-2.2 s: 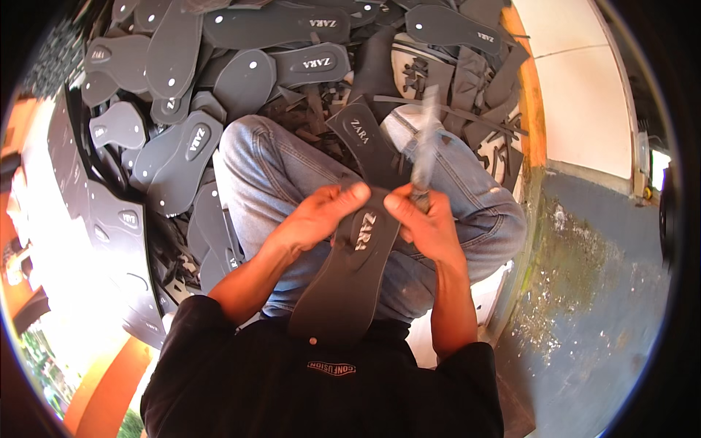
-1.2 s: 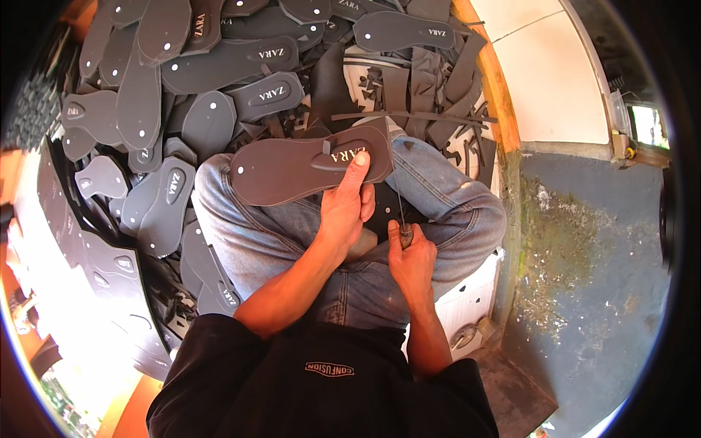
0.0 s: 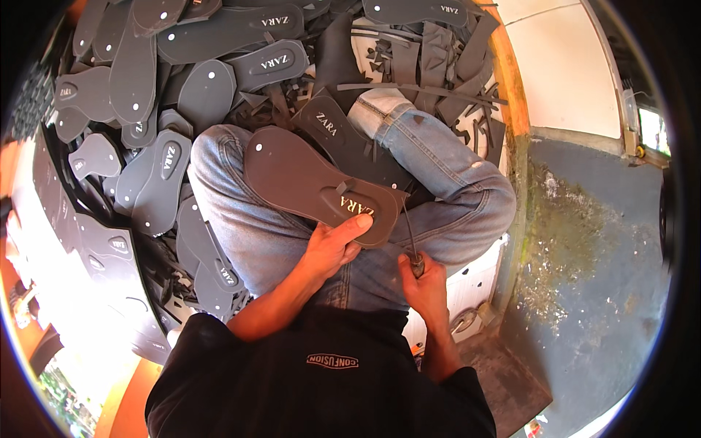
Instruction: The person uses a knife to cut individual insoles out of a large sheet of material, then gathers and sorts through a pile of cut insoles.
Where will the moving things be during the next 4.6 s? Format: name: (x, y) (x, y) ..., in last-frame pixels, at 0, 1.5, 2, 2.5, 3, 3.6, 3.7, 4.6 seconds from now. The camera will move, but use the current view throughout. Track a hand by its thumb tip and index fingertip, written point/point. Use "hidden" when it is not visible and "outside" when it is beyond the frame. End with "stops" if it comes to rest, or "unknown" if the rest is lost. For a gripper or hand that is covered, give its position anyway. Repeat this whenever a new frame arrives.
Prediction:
knife with worn grey handle: (412, 241) (411, 212) (382, 240) (371, 174) (456, 164) (413, 229) (404, 226) (386, 243)
black ZARA insole with rounded toe: (320, 186) (99, 22) stops
black ZARA insole with squared corners: (345, 142) (303, 216) (306, 261) (317, 269) (348, 100) (317, 168) (313, 173) (302, 254)
left hand: (365, 217)/(368, 222) (297, 125)/(297, 137) (316, 178)/(310, 192) (334, 196)/(329, 201) (361, 186)/(361, 178) (364, 187)/(367, 188) (359, 193)/(361, 192) (286, 184)/(298, 184)
right hand: (404, 258)/(411, 271) (390, 224)/(398, 241) (368, 237)/(382, 250) (357, 189)/(362, 200) (404, 182)/(395, 194) (404, 241)/(413, 259) (399, 238)/(408, 254) (368, 244)/(386, 255)

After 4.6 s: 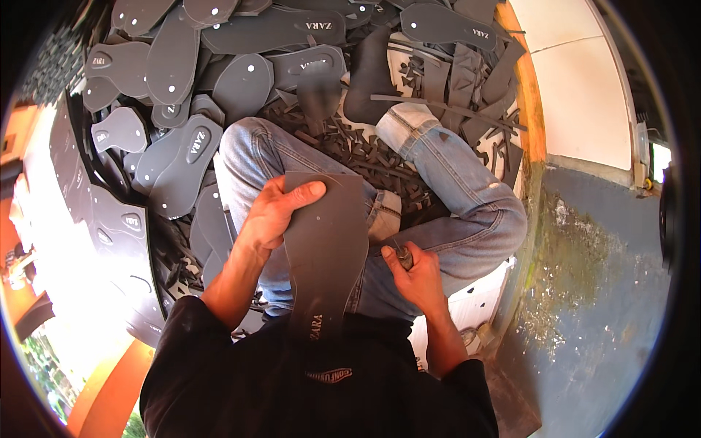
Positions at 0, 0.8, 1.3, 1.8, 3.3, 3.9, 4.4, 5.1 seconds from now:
knife with worn grey handle: (402, 252) (421, 160) (471, 190) (424, 241) (413, 193) (412, 196) (408, 194) (417, 182)
knife with black handle: hidden hidden hidden hidden (225, 188) (225, 188) (225, 188) (207, 192)
black ZARA insole with squared corners: (324, 252) (348, 263) (353, 165) (352, 179) hidden hidden hidden hidden
trimmed black ZARA insole: hidden hidden hidden hidden hidden (82, 152) (109, 122) (109, 122)
left hand: (319, 182)/(329, 184) (364, 205)/(370, 207) (392, 195)/(397, 199) (383, 208)/(384, 212) (192, 150)/(165, 139) (82, 177)/(90, 164) (234, 241)/(218, 230) (213, 233)/(201, 227)
right hand: (386, 251)/(401, 264) (388, 198)/(390, 212) (422, 208)/(416, 222) (414, 252)/(420, 269) (399, 205)/(405, 208) (398, 205)/(405, 207) (395, 203)/(405, 206) (397, 209)/(400, 207)

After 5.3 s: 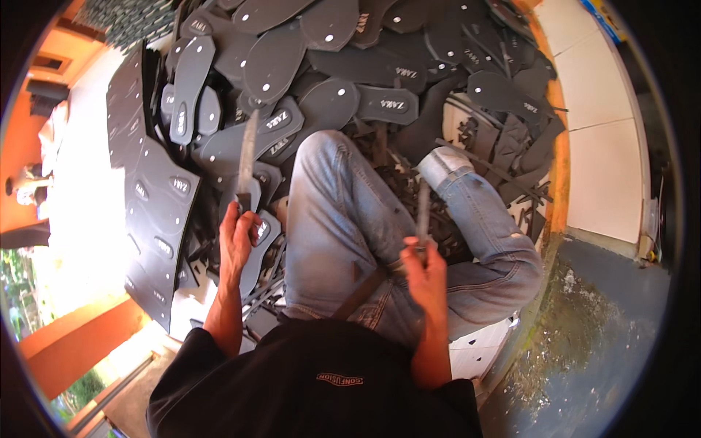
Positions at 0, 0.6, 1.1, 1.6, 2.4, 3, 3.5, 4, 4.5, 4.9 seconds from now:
knife with worn grey handle: (423, 219) (433, 174) (410, 186) (427, 196) (447, 191) (408, 179) (419, 179) (434, 188) (437, 179) (409, 179)
knife with black handle: (246, 164) (374, 147) (374, 172) (379, 171) (367, 155) (423, 178) (416, 181) (397, 179) (377, 162) (414, 183)
left hand: (252, 212)/(255, 210) (344, 182)/(345, 199) (346, 200)/(347, 211) (352, 198)/(351, 212) (347, 191)/(342, 184) (372, 198)/(370, 202) (376, 204)/(372, 209) (369, 204)/(367, 207) (356, 203)/(353, 205) (365, 201)/(364, 205)
right hand: (406, 248)/(409, 245) (434, 204)/(428, 205) (416, 209)/(415, 213) (426, 215)/(424, 225) (443, 213)/(431, 220) (430, 209)/(428, 211) (431, 208)/(430, 211) (435, 210)/(434, 211) (430, 206)/(428, 209) (425, 202)/(422, 206)

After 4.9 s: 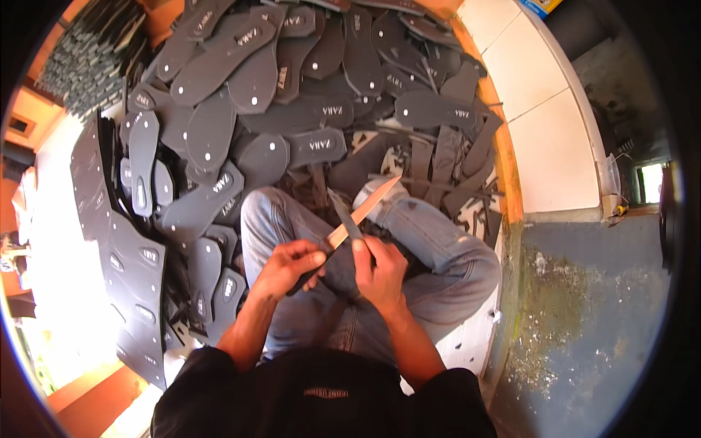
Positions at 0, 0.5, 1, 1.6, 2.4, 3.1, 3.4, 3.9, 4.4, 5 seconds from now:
knife with worn grey handle: (347, 219) (397, 226) (395, 227) (453, 219) (555, 248) (438, 262) (423, 278) (429, 303) (414, 309) (402, 306)
knife with black handle: (353, 221) (211, 227) hidden hidden hidden hidden hidden hidden hidden hidden
black sheet embossed with insoles: (126, 265) (126, 265) (126, 265) (281, 193) (389, 201) (393, 210) (400, 212) (404, 231) (392, 234) (386, 229)
left hand: (311, 248)/(312, 251) (216, 262)/(213, 264) (151, 290)/(164, 284) (339, 248)/(351, 249) (267, 261)/(272, 245) (328, 263)/(336, 257) (378, 246)/(381, 250) (372, 261)/(373, 262) (363, 270)/(369, 275) (358, 263)/(364, 269)
right hand: (366, 237)/(365, 240) (402, 238)/(393, 246) (390, 250)/(393, 244) (434, 227)/(414, 220) (531, 234)/(527, 235) (410, 284)/(409, 285) (396, 302)/(398, 299) (401, 321)/(403, 316) (399, 330)/(399, 325) (399, 330)/(397, 327)

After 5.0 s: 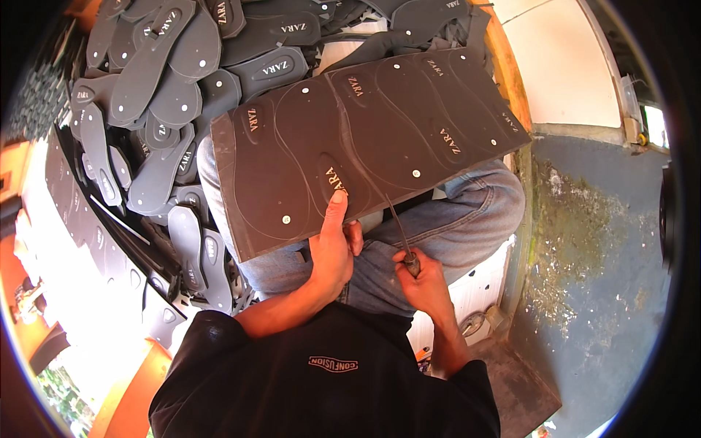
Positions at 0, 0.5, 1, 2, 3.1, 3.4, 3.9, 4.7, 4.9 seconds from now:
knife with worn grey handle: (402, 235) (396, 234) (385, 224) hidden hidden (359, 63) (347, 113) (471, 170) (507, 164)
black sheet embossed with insoles: (361, 145) (359, 147) (356, 146) (353, 145) (290, 177) (300, 185) (233, 148) (175, 163) (217, 161)
black half sheet with two insoles: hidden hidden hidden hidden (413, 95) (413, 95) (413, 95) (437, 102) (465, 58)
left hand: (337, 192)/(347, 197) (337, 193)/(346, 195) (336, 195)/(343, 199) (345, 185)/(356, 216) (337, 230)/(342, 256) (292, 295)/(296, 290) (127, 255)/(155, 203) (160, 244)/(158, 221) (192, 241)/(190, 214)
right hand: (401, 265)/(399, 261) (399, 256)/(396, 258) (381, 230)/(381, 233) (343, 192)/(346, 185) (327, 120)/(330, 123) (349, 86)/(349, 91) (298, 157)/(302, 165) (427, 164)/(427, 170) (459, 148)/(459, 147)

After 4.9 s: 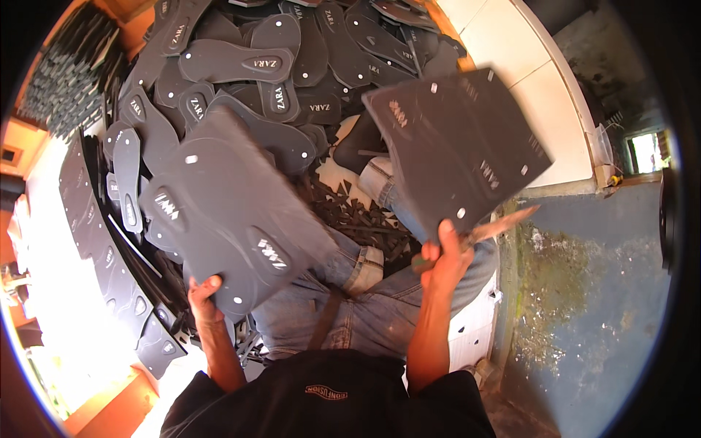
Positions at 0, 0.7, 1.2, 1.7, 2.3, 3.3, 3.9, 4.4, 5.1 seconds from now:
knife with worn grey handle: (487, 230) (444, 255) (452, 246) (411, 294) (392, 297) hidden hidden (375, 154) (424, 237)
black sheet embossed with insoles: (235, 214) (348, 242) (340, 238) (340, 236) (338, 235) (337, 233) (317, 239) (321, 270) (344, 205)
black half sheet with two insoles: (458, 148) (440, 132) stops
narrow black offcut strip: hidden hidden hidden hidden hidden hidden (380, 243) (405, 170) (439, 289)
left hand: (216, 279)/(215, 255) (336, 276)/(338, 268) (322, 286)/(342, 288) (366, 258)/(370, 269) (364, 260)/(368, 272) (367, 257)/(373, 275) (347, 273)/(352, 291) (299, 346)/(314, 335) (332, 234)/(334, 228)
right hand: (450, 219)/(450, 219) (426, 269)/(422, 270) (410, 256)/(421, 270) (398, 308)/(404, 308) (390, 319)/(389, 315) (365, 258)/(368, 248) (351, 233)/(350, 226) (354, 185)/(345, 190) (399, 253)/(390, 260)

